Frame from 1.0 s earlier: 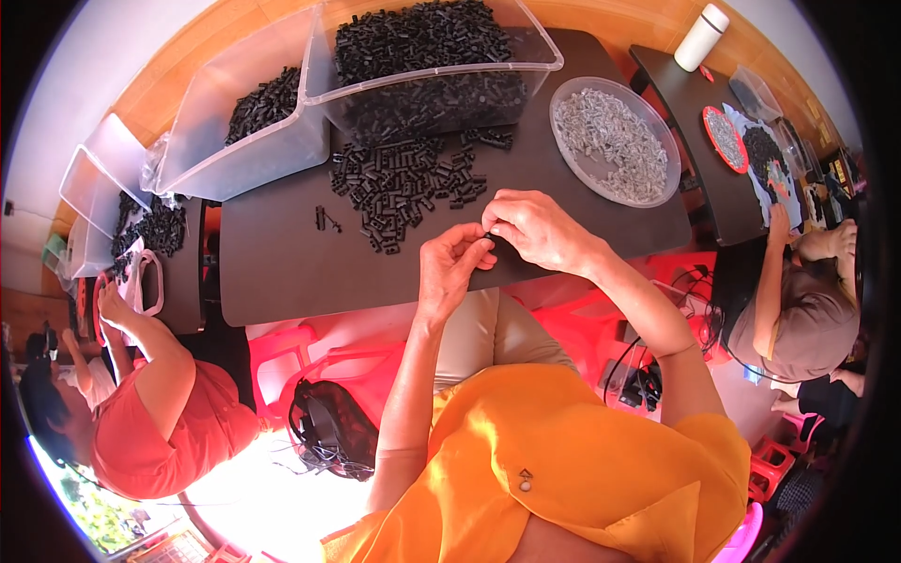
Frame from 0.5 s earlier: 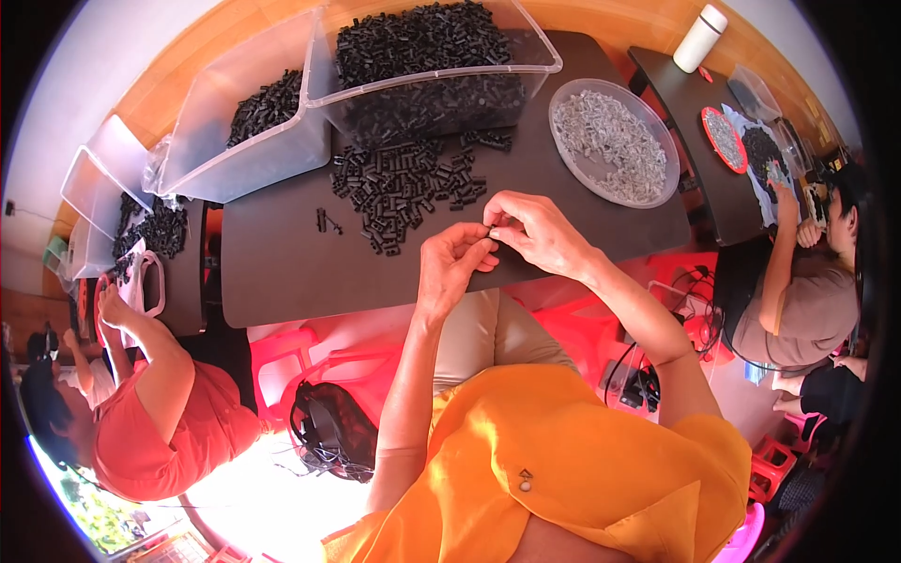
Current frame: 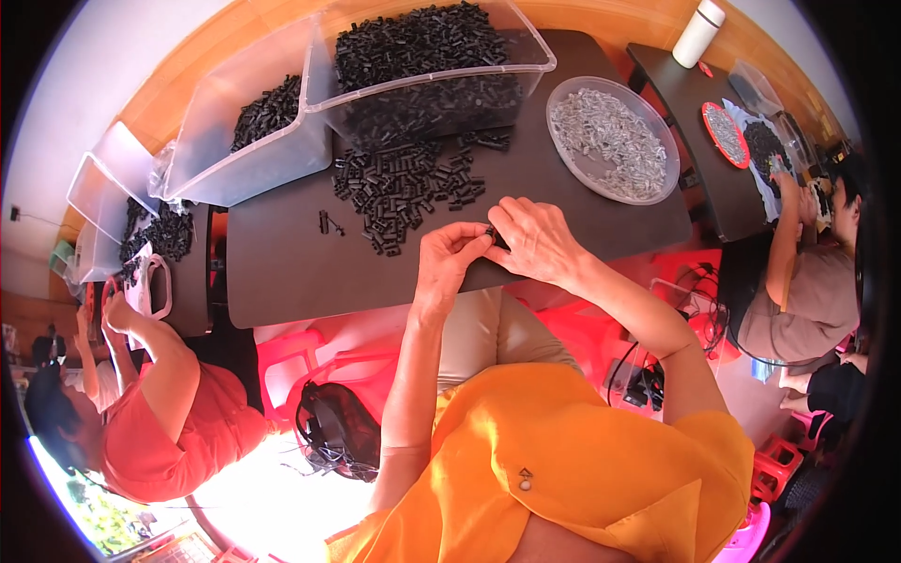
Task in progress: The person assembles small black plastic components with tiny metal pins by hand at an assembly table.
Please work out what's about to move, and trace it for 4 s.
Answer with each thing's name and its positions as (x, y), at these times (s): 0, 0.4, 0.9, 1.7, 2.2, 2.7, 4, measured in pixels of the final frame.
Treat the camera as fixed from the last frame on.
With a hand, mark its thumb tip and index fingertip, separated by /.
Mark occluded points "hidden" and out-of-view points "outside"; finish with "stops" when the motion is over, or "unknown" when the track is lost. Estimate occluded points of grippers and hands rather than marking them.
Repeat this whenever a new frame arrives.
small black plastic component: (491, 232) (492, 235) (493, 234) (445, 207) (408, 187) hidden hidden
left hand: (485, 238)/(490, 232) (487, 239)/(488, 233) (489, 242)/(491, 236) (492, 247)/(493, 244) (403, 196)/(402, 185) (315, 113)/(305, 104) (471, 203)/(485, 192)
right hand: (493, 245)/(507, 225) (490, 245)/(504, 229) (489, 243)/(504, 227) (486, 250)/(505, 238) (517, 232)/(531, 207) (528, 224)/(537, 224) (591, 148)/(591, 144)

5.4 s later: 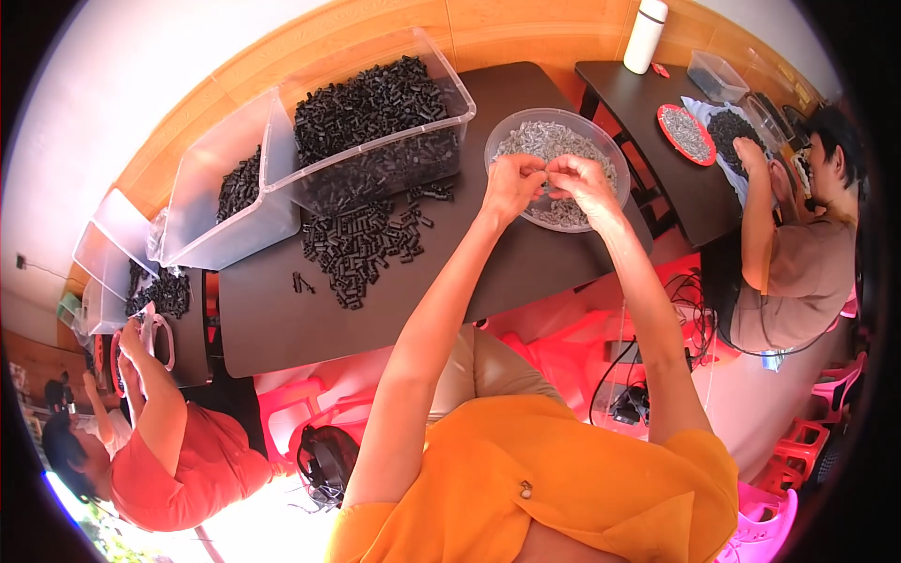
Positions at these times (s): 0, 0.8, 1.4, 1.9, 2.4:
small black plastic component: (543, 180) (487, 231) (472, 261) (457, 273) (432, 280)
tiny metal pin: (548, 172) (491, 228) (474, 258) hidden hidden
left hand: (543, 173)/(542, 167) (476, 235)/(478, 223) (474, 270)/(474, 254) (458, 282)/(456, 268) (432, 286)/(430, 275)
right hand: (551, 172)/(547, 169) (502, 228)/(500, 220) (482, 256)/(479, 247) (487, 257)/(478, 251) (436, 217)/(433, 213)

